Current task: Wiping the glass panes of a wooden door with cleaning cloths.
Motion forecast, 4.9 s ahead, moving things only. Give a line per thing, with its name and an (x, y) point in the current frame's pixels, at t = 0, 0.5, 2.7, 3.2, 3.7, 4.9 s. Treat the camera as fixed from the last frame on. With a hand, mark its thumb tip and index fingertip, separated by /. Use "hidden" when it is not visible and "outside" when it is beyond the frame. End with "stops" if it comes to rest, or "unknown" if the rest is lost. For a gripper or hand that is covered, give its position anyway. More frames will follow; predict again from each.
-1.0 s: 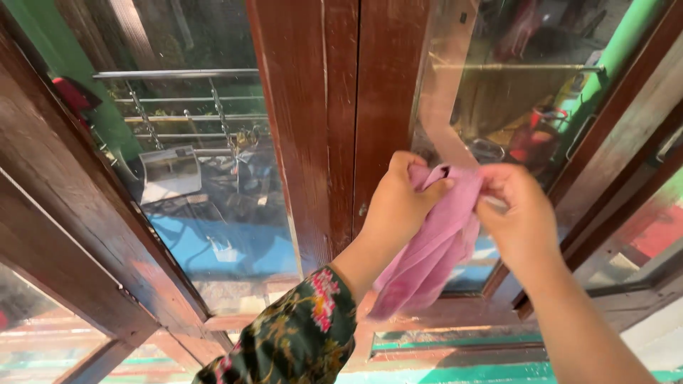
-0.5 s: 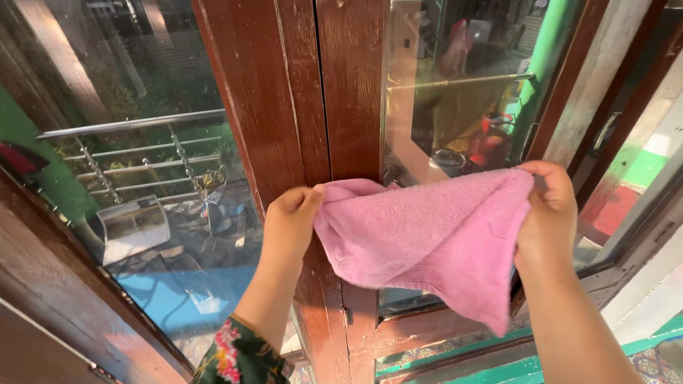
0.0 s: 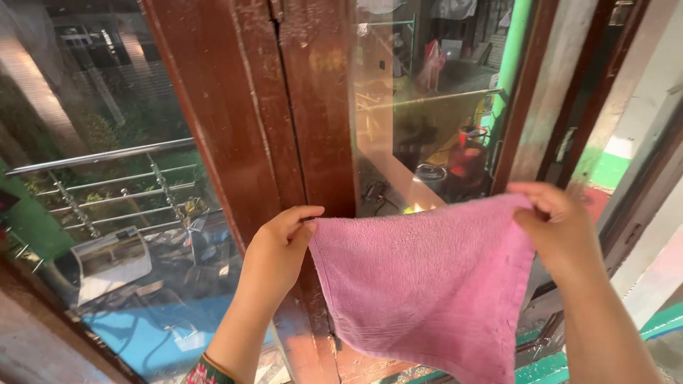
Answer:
pink cleaning cloth: (425, 286) (432, 205) (434, 38) (440, 43) (442, 120) (419, 294)
left hand: (312, 226)/(319, 212) (336, 189)/(330, 158) outside outside (435, 74)/(420, 43) (401, 299)/(394, 291)
right hand: (514, 213)/(512, 189) (536, 156)/(540, 133) unknown

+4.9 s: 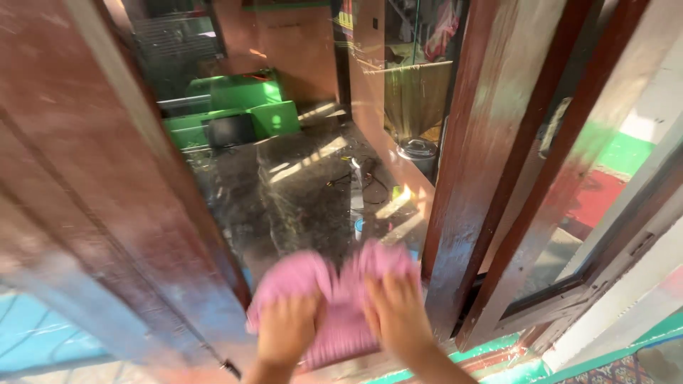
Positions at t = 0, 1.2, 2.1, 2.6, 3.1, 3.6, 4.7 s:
pink cleaning cloth: (337, 304) (346, 276) (347, 367) outside (392, 370) outside outside
left hand: (321, 307)/(313, 296) (324, 278)/(330, 267) (347, 380)/(343, 368) outside outside outside outside/(278, 374)
right hand: (364, 300)/(368, 276) (350, 261)/(357, 248) (361, 368)/(365, 361) outside (383, 345)/(402, 339) (305, 371)/(307, 364) (490, 132)/(583, 78)

